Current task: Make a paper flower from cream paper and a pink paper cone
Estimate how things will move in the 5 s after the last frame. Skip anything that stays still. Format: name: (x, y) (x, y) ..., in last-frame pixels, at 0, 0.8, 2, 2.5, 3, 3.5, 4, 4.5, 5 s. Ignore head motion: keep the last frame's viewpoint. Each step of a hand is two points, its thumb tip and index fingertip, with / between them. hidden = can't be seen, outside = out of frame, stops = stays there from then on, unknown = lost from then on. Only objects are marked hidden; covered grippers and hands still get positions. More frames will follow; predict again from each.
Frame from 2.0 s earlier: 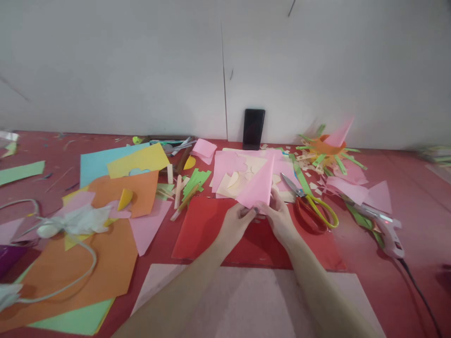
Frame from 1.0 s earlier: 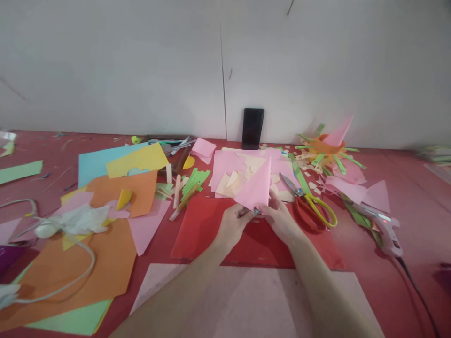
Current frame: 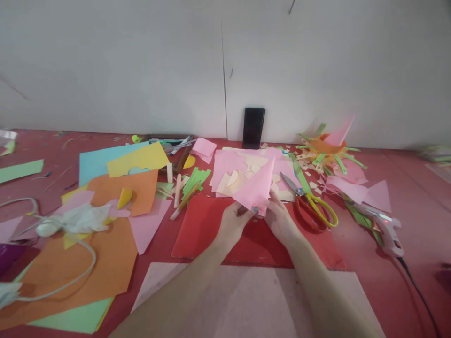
pink paper cone: (257, 189) (259, 188) (258, 191) (262, 194) (267, 192) (266, 188) (263, 190) (260, 190) (259, 190)
left hand: (259, 207)/(258, 205) (253, 203)/(254, 200) (246, 200)/(248, 203) (251, 204)/(251, 209) (252, 204)/(252, 216) (256, 212)/(265, 208) (259, 210)/(266, 213) (261, 210)/(262, 214) (260, 208)/(264, 218)
right hand: (263, 201)/(262, 188) (263, 197)/(263, 189) (259, 200)/(261, 186) (259, 201)/(259, 190) (261, 199)/(261, 196) (263, 198)/(261, 192) (262, 199)/(263, 202) (260, 202)/(263, 208) (258, 204)/(259, 209)

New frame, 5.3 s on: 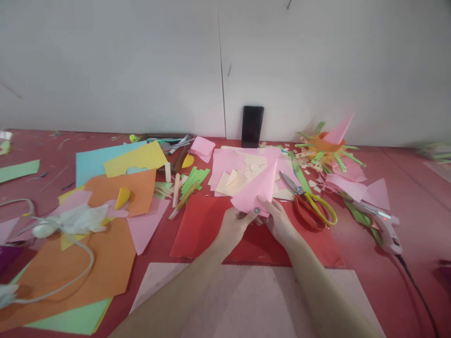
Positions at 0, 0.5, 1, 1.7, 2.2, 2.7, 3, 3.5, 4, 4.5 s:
right hand: (260, 199)/(258, 208) (258, 200)/(254, 203) (259, 198)/(258, 197) (262, 200)/(263, 200) (258, 203)/(264, 203) (257, 204)/(260, 201) (257, 204)/(259, 196) (258, 202)/(259, 192) (259, 202)/(262, 203) (258, 204)/(260, 202)

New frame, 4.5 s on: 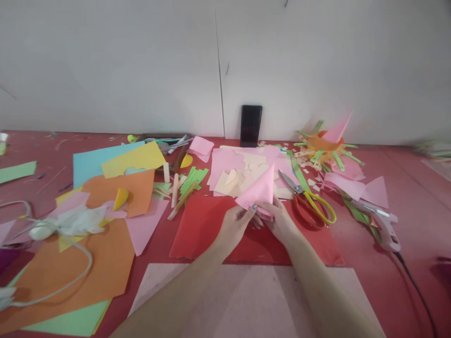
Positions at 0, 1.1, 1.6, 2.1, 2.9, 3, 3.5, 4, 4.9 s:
right hand: (257, 203)/(259, 202) (263, 193)/(260, 200) (261, 195)/(261, 197) (260, 197)/(263, 193) (259, 198)/(260, 198) (260, 198)/(260, 198) (259, 198)/(259, 199) (257, 201)/(256, 202) (257, 201)/(257, 198)

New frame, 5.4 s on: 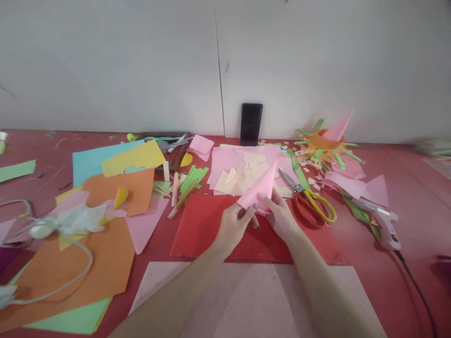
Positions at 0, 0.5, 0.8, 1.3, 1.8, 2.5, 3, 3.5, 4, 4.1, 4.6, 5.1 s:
left hand: (255, 205)/(255, 220) (257, 205)/(256, 211) (251, 202)/(254, 213) (258, 208)/(259, 215) (255, 209)/(259, 222) (255, 210)/(259, 221) (262, 212)/(265, 216) (262, 211)/(262, 217) (261, 210)/(263, 217) (260, 210)/(262, 218) (257, 208)/(258, 215) (248, 202)/(252, 217)
right hand: (261, 194)/(263, 183) (262, 193)/(261, 184) (263, 194)/(261, 184) (260, 197)/(260, 187) (260, 198)/(258, 190) (258, 200)/(259, 197) (260, 200)/(262, 200) (255, 204)/(258, 206) (256, 202)/(260, 205) (255, 202)/(259, 206) (255, 202)/(256, 202) (259, 197)/(256, 189)

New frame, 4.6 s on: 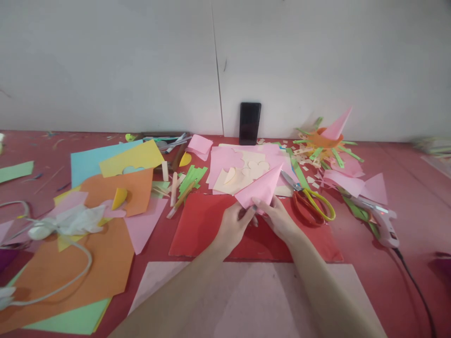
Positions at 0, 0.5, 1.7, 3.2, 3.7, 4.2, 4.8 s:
left hand: (256, 207)/(257, 214) (246, 202)/(251, 216) (264, 215)/(259, 203) (258, 209)/(259, 219) (258, 208)/(256, 224) (258, 208)/(255, 225) (252, 204)/(256, 221)
right hand: (254, 201)/(255, 201) (257, 196)/(255, 189) (262, 193)/(261, 188) (263, 192)/(264, 183) (258, 196)/(260, 181) (257, 198)/(257, 183) (260, 194)/(257, 189)

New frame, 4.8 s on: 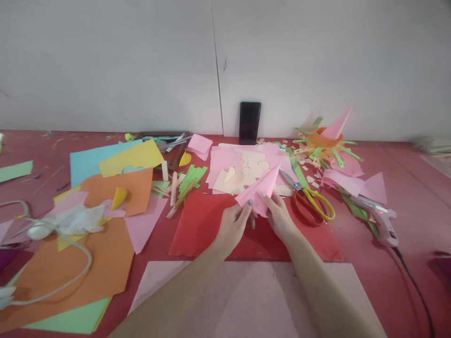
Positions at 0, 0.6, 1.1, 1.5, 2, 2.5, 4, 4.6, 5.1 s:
right hand: (260, 194)/(257, 188) (262, 193)/(261, 197) (258, 196)/(257, 193) (256, 197)/(255, 193) (254, 200)/(252, 189) (257, 197)/(253, 190) (254, 201)/(255, 203) (253, 205)/(254, 207) (259, 196)/(255, 200)

